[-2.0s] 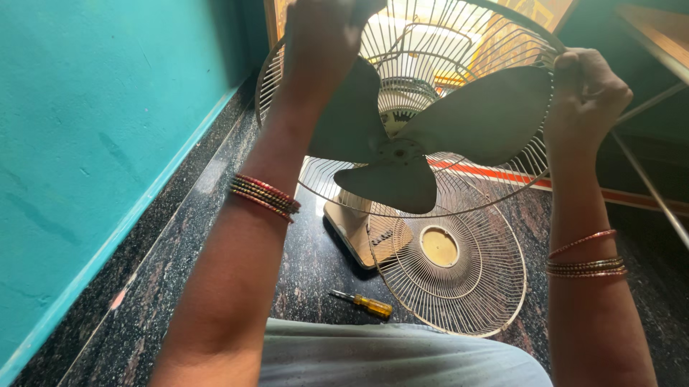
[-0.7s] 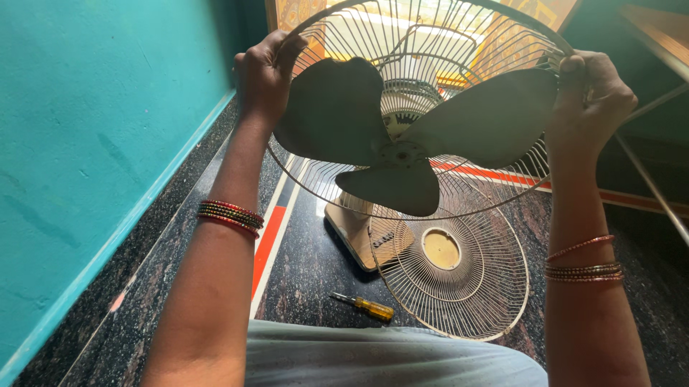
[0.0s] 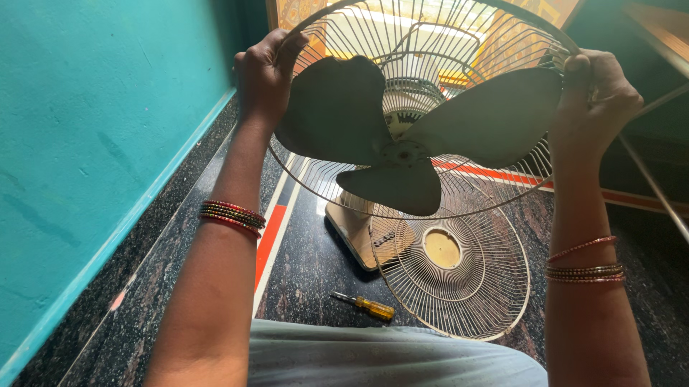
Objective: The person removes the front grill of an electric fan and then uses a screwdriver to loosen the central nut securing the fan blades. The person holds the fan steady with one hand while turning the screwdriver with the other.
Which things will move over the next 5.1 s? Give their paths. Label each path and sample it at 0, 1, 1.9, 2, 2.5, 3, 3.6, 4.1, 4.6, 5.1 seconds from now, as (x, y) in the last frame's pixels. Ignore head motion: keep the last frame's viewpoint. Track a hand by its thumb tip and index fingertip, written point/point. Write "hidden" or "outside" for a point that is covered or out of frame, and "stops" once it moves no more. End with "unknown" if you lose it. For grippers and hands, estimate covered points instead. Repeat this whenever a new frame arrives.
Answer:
right hand: (581, 60)/(565, 60) (586, 69)/(570, 63) (590, 79)/(570, 86) (590, 78)/(572, 84) (583, 83)/(568, 81) (587, 88)/(570, 96) (586, 103)/(570, 99) (586, 117)/(569, 119) (528, 159)/(526, 155) (474, 201)/(475, 187)

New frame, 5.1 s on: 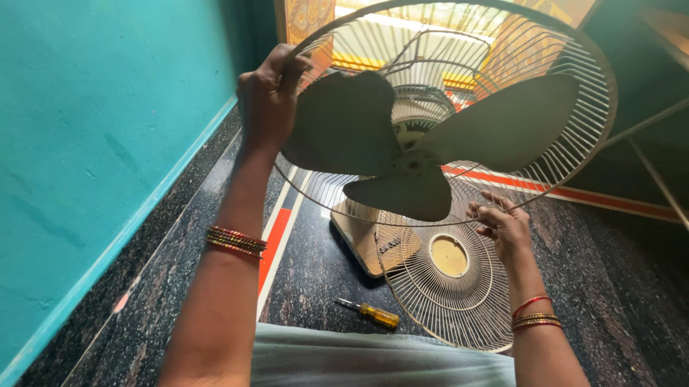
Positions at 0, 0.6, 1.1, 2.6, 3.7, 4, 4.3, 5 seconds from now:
table fan with three blades and wire rear guard: (413, 164) (413, 176) (415, 180) (412, 179) (410, 180) (406, 179) (407, 179) (397, 180)
yellow-handled screwdriver: (370, 312) (370, 312) (370, 312) (370, 312) (370, 312) (370, 312) (363, 306) (380, 288)
left hand: (306, 54)/(304, 58) (294, 57)/(292, 68) (305, 69)/(302, 77) (370, 28)/(362, 29) (377, 29)/(365, 30) (374, 31)/(369, 28) (375, 31)/(362, 30) (367, 30)/(363, 28)
right hand: (483, 210)/(485, 195) (491, 228)/(484, 210) (488, 221)/(486, 207) (593, 168)/(598, 142) (589, 69)/(581, 47) (588, 95)/(596, 58) (358, 286)/(355, 283) (358, 271)/(362, 259)

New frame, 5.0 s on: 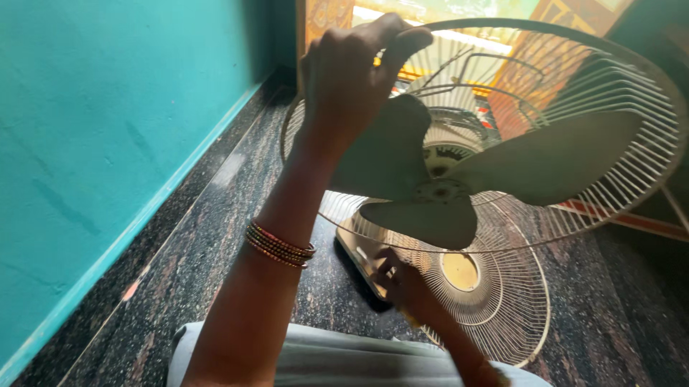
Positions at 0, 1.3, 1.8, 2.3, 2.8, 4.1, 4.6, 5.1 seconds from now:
yellow-handled screwdriver: (396, 296) (525, 114) (512, 122) (487, 143) (489, 149) (482, 145) (491, 140) (488, 141)
left hand: (426, 35)/(418, 32) (430, 35)/(418, 32) (430, 34)/(418, 32) (437, 57)/(405, 34) (415, 77)/(391, 36) (414, 65)/(391, 33) stops
right hand: (375, 277)/(378, 265) (528, 102)/(579, 72) (512, 113)/(553, 87) (468, 137)/(497, 103) (475, 141)/(505, 113) (467, 142)/(482, 132) (462, 147)/(501, 126) (460, 130)/(501, 121)

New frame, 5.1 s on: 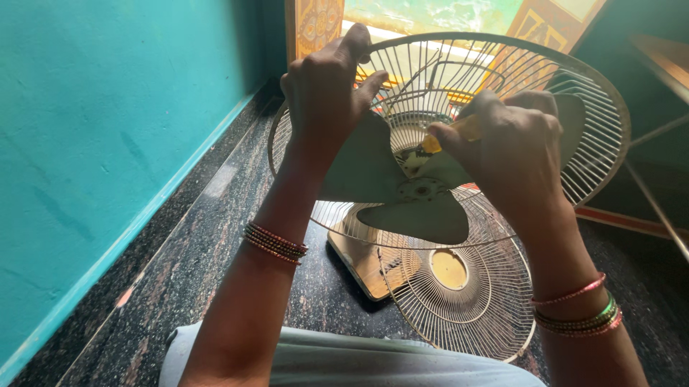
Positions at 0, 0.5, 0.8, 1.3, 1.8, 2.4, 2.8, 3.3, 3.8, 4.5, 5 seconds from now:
yellow-handled screwdriver: (447, 137) (445, 135) (445, 133) (420, 155) (480, 113) (480, 133) (467, 140) (463, 140) (460, 140) stops
left hand: (384, 71)/(363, 43) (384, 74)/(362, 46) (385, 74)/(361, 46) (388, 77)/(365, 46) (383, 59)/(365, 39) (373, 57)/(358, 33) stops
right hand: (428, 129)/(464, 120) (431, 128)/(466, 114) (435, 130)/(466, 112) (420, 156)/(424, 146) (478, 112)/(518, 88) (483, 141)/(507, 116) (467, 144)/(487, 127) (458, 145)/(478, 124) (452, 151)/(470, 127) (449, 144)/(466, 129) (444, 144)/(467, 128)

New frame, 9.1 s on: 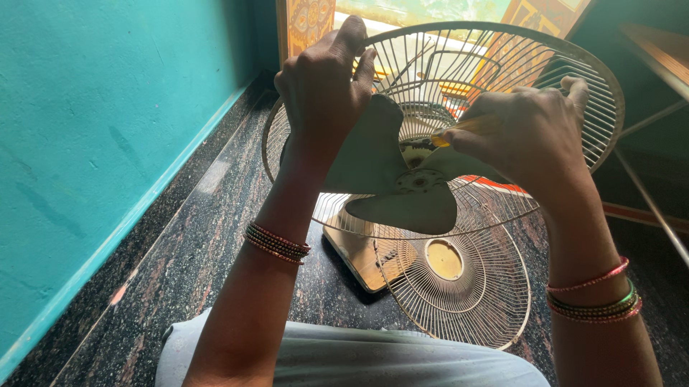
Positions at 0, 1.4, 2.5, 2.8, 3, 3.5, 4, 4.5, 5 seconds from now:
yellow-handled screwdriver: (453, 135) (452, 136) (488, 228) (478, 219) (466, 215) (464, 216) (465, 216) (476, 239) (433, 238)
left hand: (370, 48)/(358, 21) (370, 52)/(358, 22) (365, 47)/(354, 25) (357, 44)/(345, 26) (358, 47)/(347, 27) (361, 45)/(350, 24) (359, 45)/(346, 22) (361, 49)/(348, 23) (367, 47)/(352, 35)
right hand: (447, 136)/(470, 123) (445, 137)/(469, 123) (502, 248)/(508, 238) (494, 244)/(499, 233) (475, 236)/(483, 221) (460, 236)/(473, 219) (461, 239)/(475, 220) (479, 262)/(493, 248) (427, 264)/(442, 247)

